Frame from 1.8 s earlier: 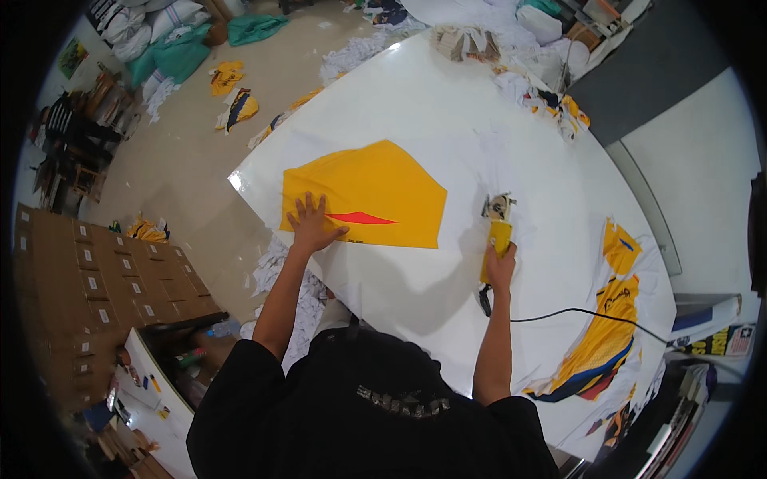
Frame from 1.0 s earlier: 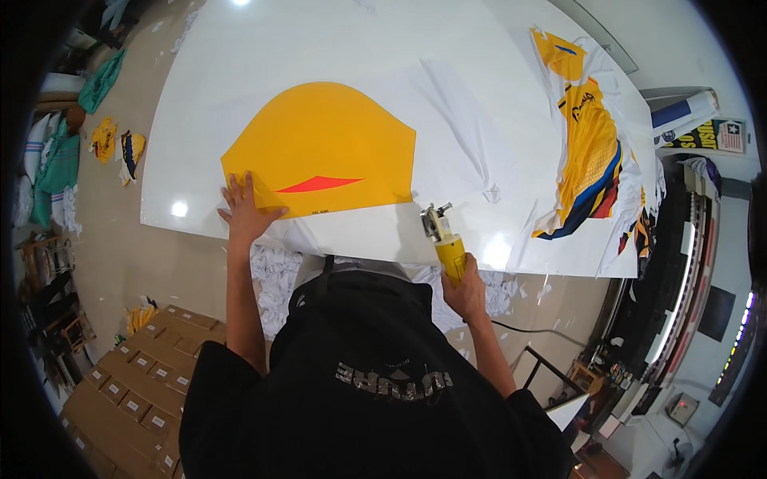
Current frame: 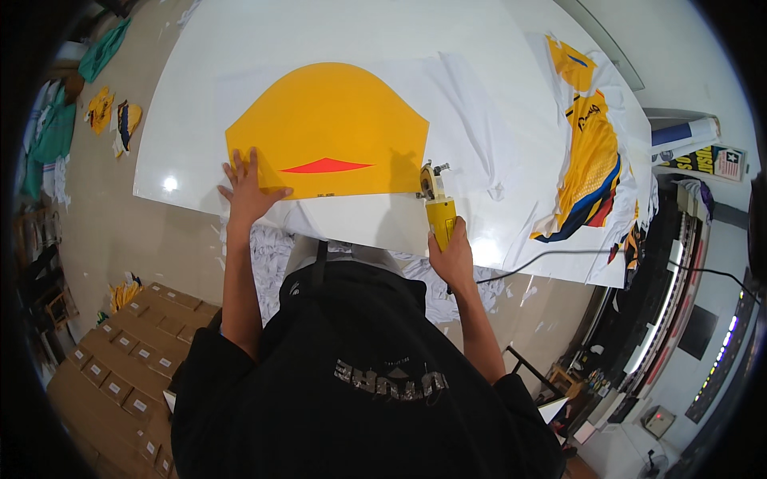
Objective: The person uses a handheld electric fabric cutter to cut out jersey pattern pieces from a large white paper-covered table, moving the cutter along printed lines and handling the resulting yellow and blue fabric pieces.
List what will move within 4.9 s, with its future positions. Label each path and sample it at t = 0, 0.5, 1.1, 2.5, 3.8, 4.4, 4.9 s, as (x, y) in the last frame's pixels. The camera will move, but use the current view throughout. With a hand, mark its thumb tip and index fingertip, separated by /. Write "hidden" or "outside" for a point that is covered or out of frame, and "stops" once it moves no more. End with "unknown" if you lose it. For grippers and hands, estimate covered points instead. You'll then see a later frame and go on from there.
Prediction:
yellow electric fabric cutter: (440, 211) (444, 182) (450, 95) (476, 209) (448, 213) (439, 156) (430, 117)
yellow sleeve piece with red diamond: (327, 135) (326, 135) (326, 137) (337, 133) (338, 155) stops
right hand: (433, 235)/(455, 219) (434, 204)/(454, 194) (440, 109)/(461, 108) (476, 233)/(492, 215) (444, 237)/(465, 216) (438, 178)/(454, 163) (435, 142)/(446, 122)

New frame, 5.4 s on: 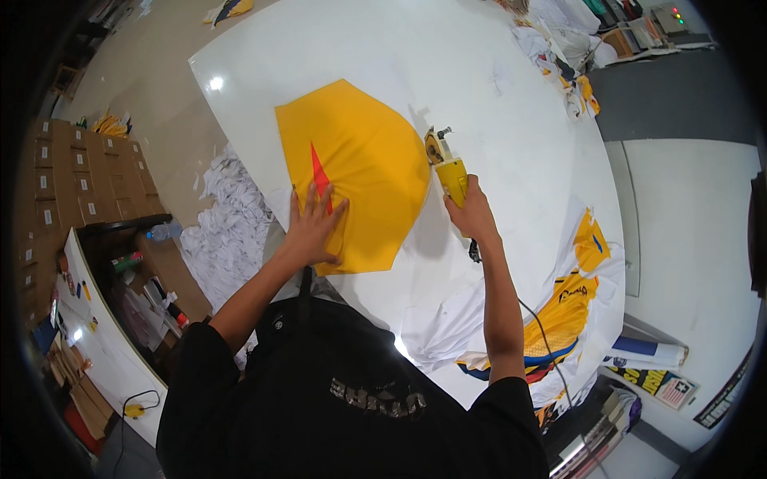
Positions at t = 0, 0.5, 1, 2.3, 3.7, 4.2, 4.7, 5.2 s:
yellow electric fabric cutter: (451, 174) (442, 140) (424, 115) (402, 64) (390, 242) (386, 199) (391, 168) (397, 129)
yellow sleeve piece with red diamond: (356, 175) (357, 173) (357, 172) (353, 169) (311, 126) stops
left hand: (335, 263)/(345, 201) (337, 264)/(345, 202) (338, 264)/(347, 202) (346, 144)/(320, 117) (260, 172)/(295, 112) (265, 182)/(301, 119) stops
right hand: (448, 198)/(465, 183) (447, 165)/(459, 149) (434, 137)/(442, 120) (395, 79)/(413, 70) (378, 264)/(406, 250) (372, 220)/(399, 211) (376, 189)/(402, 182) (382, 149)/(407, 148)

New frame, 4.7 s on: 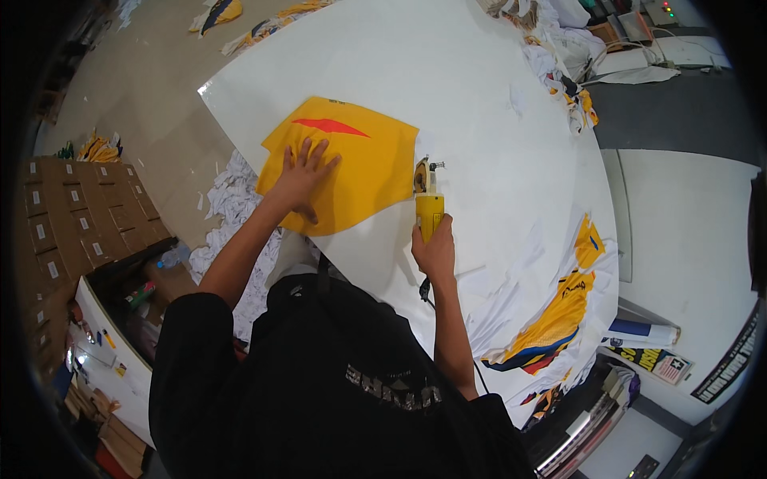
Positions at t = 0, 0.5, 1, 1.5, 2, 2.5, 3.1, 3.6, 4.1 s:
yellow electric fabric cutter: (429, 206) (431, 167) (433, 152) (455, 187) (470, 254) (480, 337) (468, 404) (478, 411) (490, 390)
yellow sleeve piece with red diamond: (343, 162) (342, 161) (343, 162) (357, 159) outside stops
yellow GEMAR jersey print on white fabric: (555, 321) (555, 321) (555, 321) (555, 321) (555, 321) (555, 321) (555, 321) (560, 331) (534, 284)
white fabric offcut: (494, 309) (494, 309) (494, 309) (494, 309) (494, 309) (494, 309) (525, 369) hidden hidden
left hand: (307, 222)/(336, 158) (309, 223)/(337, 158) (314, 224)/(339, 163) (321, 175)/(329, 168) (278, 40)/(276, 19) (386, 174)/(391, 151) (474, 303)/(494, 283) (513, 355)/(522, 342) (484, 268)/(519, 251)
right hand: (417, 227)/(439, 218) (421, 189)/(442, 186) (423, 175)/(445, 173) (450, 197)/(466, 201) (462, 263)/(468, 267) (466, 338)/(467, 337) (452, 396)/(448, 396) (463, 405)/(458, 405) (476, 387)/(472, 388)

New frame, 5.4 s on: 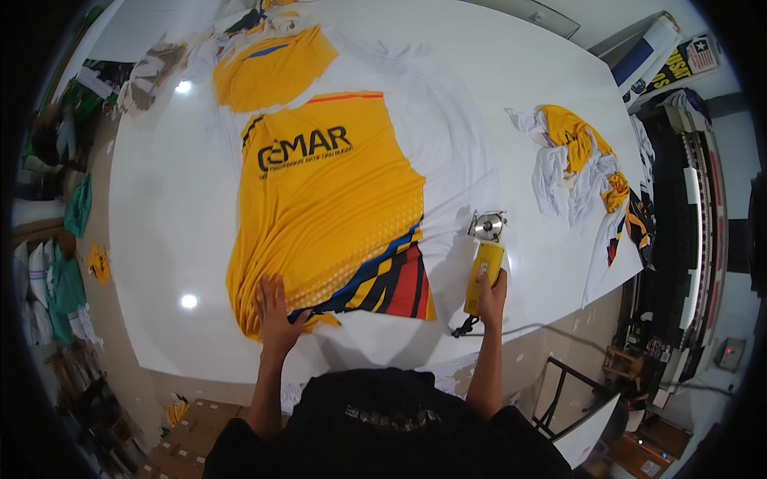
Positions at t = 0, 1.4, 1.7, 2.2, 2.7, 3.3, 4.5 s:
yellow electric fabric cutter: (487, 261) (480, 304) (480, 304) (529, 278) (535, 280) stops
yellow GEMAR jersey print on white fabric: (330, 210) (322, 244) (320, 244) (328, 258) (309, 262) (329, 239) (310, 177)
left hand: (308, 315)/(276, 281) (348, 270)/(324, 230) (350, 322)/(333, 271) (332, 352)/(329, 342) (326, 345)/(324, 334) (178, 202)/(179, 190) (237, 310)/(226, 286)
right hand: (481, 274)/(488, 269) (472, 315)/(485, 304) (473, 315)/(486, 305) (525, 281)/(524, 284) (418, 328)/(428, 301) (516, 177)/(519, 174) (470, 294)/(478, 273)

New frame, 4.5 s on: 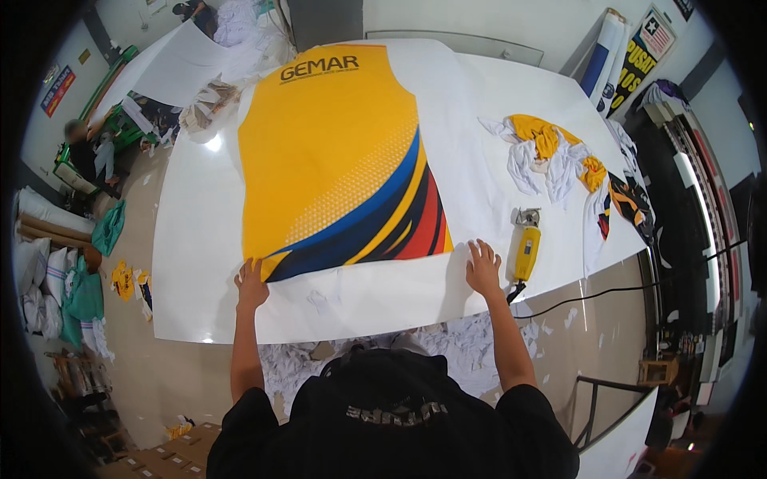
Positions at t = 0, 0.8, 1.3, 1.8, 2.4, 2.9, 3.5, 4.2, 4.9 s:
yellow electric fabric cutter: (527, 247) (527, 247) (527, 247) (527, 247) (524, 253) (525, 292) (478, 321) (475, 302) (464, 255)
yellow GEMAR jersey print on white fabric: (336, 162) (339, 176) (339, 185) (340, 200) (340, 206) (344, 210) (345, 219) stops
left hand: (264, 283)/(258, 260) (286, 274)/(259, 256) (285, 294)/(253, 274) (284, 313)/(249, 292) (288, 299)/(255, 283) (365, 280)/(344, 249) (367, 302)/(340, 265) stops
right hand: (470, 263)/(472, 242) (464, 248)/(471, 231) (470, 270)/(479, 254) (493, 263)/(505, 252) (523, 246)/(524, 253) (529, 296)/(519, 291) (478, 340)/(496, 312) (472, 318)/(490, 292) (462, 273)/(477, 248)

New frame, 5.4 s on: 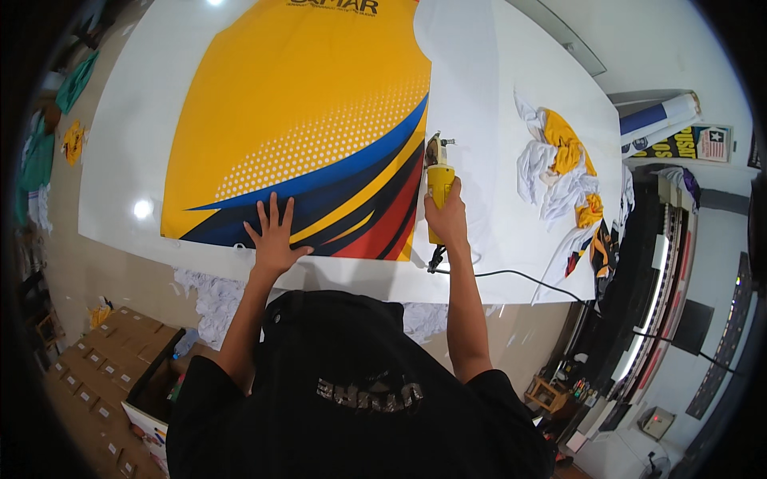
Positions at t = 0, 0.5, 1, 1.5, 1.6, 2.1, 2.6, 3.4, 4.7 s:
yellow electric fabric cutter: (440, 180) (446, 118) (449, 69) (469, 171) (468, 193) (465, 208) (451, 210) (441, 182) (441, 182)
yellow GEMAR jersey print on white fabric: (306, 126) (309, 129) (310, 117) (307, 126) (303, 132) (294, 148) (289, 157) stops
left hand: (308, 254)/(290, 200) (309, 257)/(290, 202) (315, 248)/(289, 197) (289, 249)/(244, 201) (279, 269)/(237, 219) (231, 212)/(202, 191) (232, 227)/(197, 214) (298, 266)/(271, 205) (370, 239)/(357, 184)
right hand: (431, 197)/(451, 182) (436, 130)/(461, 116) (440, 79)/(461, 75) (465, 183)/(470, 179) (464, 206)/(469, 201) (458, 226)/(470, 216) (451, 230)/(464, 216) (445, 205)/(457, 188) (445, 205)/(458, 187)

